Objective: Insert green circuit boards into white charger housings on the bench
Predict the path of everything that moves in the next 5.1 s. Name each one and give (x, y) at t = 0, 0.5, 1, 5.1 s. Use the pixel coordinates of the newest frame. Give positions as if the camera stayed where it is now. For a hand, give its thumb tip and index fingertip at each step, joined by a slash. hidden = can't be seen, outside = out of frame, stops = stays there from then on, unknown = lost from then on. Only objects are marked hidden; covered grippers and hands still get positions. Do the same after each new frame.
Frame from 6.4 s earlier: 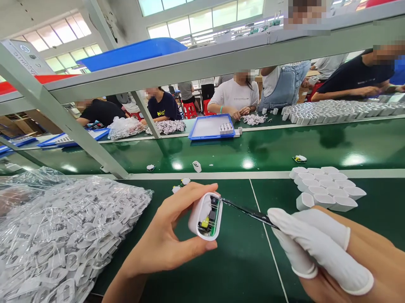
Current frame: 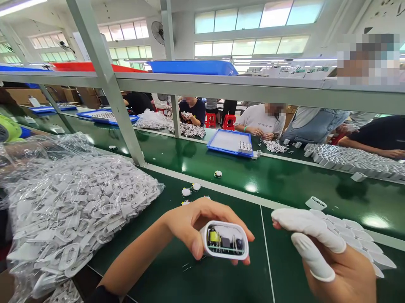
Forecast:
white charger housing with board: (225, 240) (244, 235) (242, 238) (191, 168)
left hand: (198, 266)/(253, 237) (248, 222)/(254, 237) (251, 222)/(256, 227) (153, 239)/(151, 233)
right hand: (288, 227)/(279, 225) (261, 237)/(255, 242) (256, 235)/(250, 243) (231, 219)/(220, 202)

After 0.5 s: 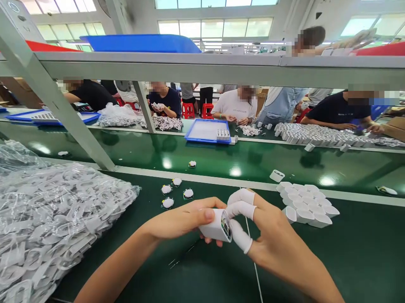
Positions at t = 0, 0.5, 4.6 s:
white charger housing with board: (216, 225) (215, 228) (166, 165)
left hand: (217, 212)/(229, 222) (220, 211)/(231, 212) (131, 248)/(131, 241)
right hand: (235, 221)/(229, 227) (229, 221)/(224, 229) (213, 207)/(200, 194)

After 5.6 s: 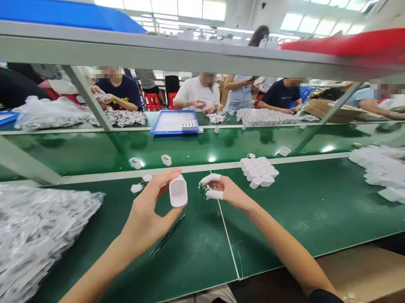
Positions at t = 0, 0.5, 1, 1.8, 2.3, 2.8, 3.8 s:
white charger housing: (178, 191) (193, 190) (214, 198) (191, 200) (189, 199) (191, 194) (186, 186)
green circuit board: (204, 190) (205, 192) (216, 167) (196, 209) (194, 205) (190, 193) hidden
left hand: (182, 199)/(180, 176) (194, 195)/(193, 175) (210, 208)/(211, 182) (193, 210)/(190, 179) (193, 205)/(191, 176) (192, 201)/(189, 173) (186, 190)/(197, 184)
right hand: (205, 192)/(203, 185) (207, 214)/(210, 185) (212, 181)/(218, 159) (192, 224)/(198, 212) (191, 222)/(195, 204) (187, 209)/(189, 178) (190, 183)/(192, 194)

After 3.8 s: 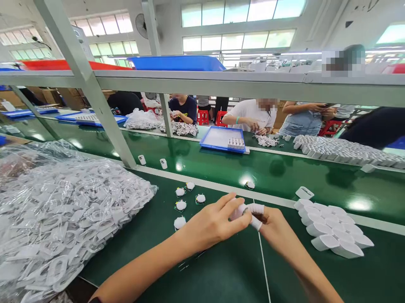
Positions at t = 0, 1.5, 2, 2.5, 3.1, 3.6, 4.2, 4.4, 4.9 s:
white charger housing: (239, 213) (184, 166) stops
white charger housing: hidden (213, 228) (215, 217) (219, 198) (225, 218) (223, 215) (228, 209) (231, 212) (215, 212)
green circuit board: (249, 184) (222, 182) hidden hidden (240, 219) (238, 218) (230, 209) (232, 212) (216, 211)
left hand: (235, 216)/(248, 215) (220, 243)/(215, 231) unknown
right hand: (240, 210)/(237, 222) (222, 190)/(221, 192) unknown

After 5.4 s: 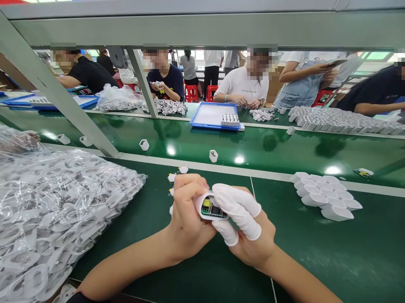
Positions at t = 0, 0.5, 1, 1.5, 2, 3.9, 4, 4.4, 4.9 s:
black tweezers: (194, 242) (194, 242) (194, 242) (215, 193) (233, 214) hidden (235, 225) (244, 212) (246, 214)
white charger housing: (212, 206) (213, 204) (208, 195) (162, 200) (174, 206) (187, 219) (190, 218) (184, 206) (189, 207)
green circuit board: (213, 208) (214, 206) (208, 196) (163, 202) (178, 210) (188, 222) (190, 220) (185, 207) (190, 210)
left hand: (219, 199)/(208, 195) (223, 199)/(206, 192) (222, 200)/(206, 184) (173, 215)/(168, 183) (199, 213)/(171, 195) (194, 233)/(199, 209) (196, 233)/(200, 207) (192, 221)/(191, 197) (196, 221)/(193, 199)
right hand: (215, 215)/(212, 198) (216, 215)/(217, 195) (229, 214)/(223, 191) (221, 203)/(213, 198) (249, 235)/(238, 224) unknown

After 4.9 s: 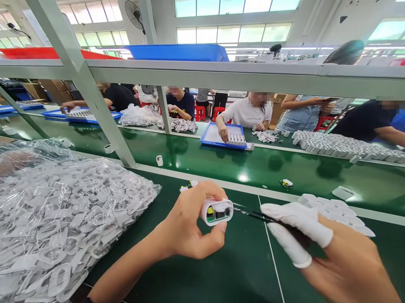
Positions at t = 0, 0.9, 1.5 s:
black tweezers: (265, 218) (261, 228) (214, 231)
white charger housing: (217, 211) (223, 216) (203, 186)
green circuit board: (218, 214) (225, 219) (205, 187)
left hand: (221, 224)/(222, 204) (223, 230)/(230, 210) (205, 200)/(203, 179)
right hand: (282, 221)/(267, 211) (277, 228)/(264, 222) (210, 264)/(206, 260)

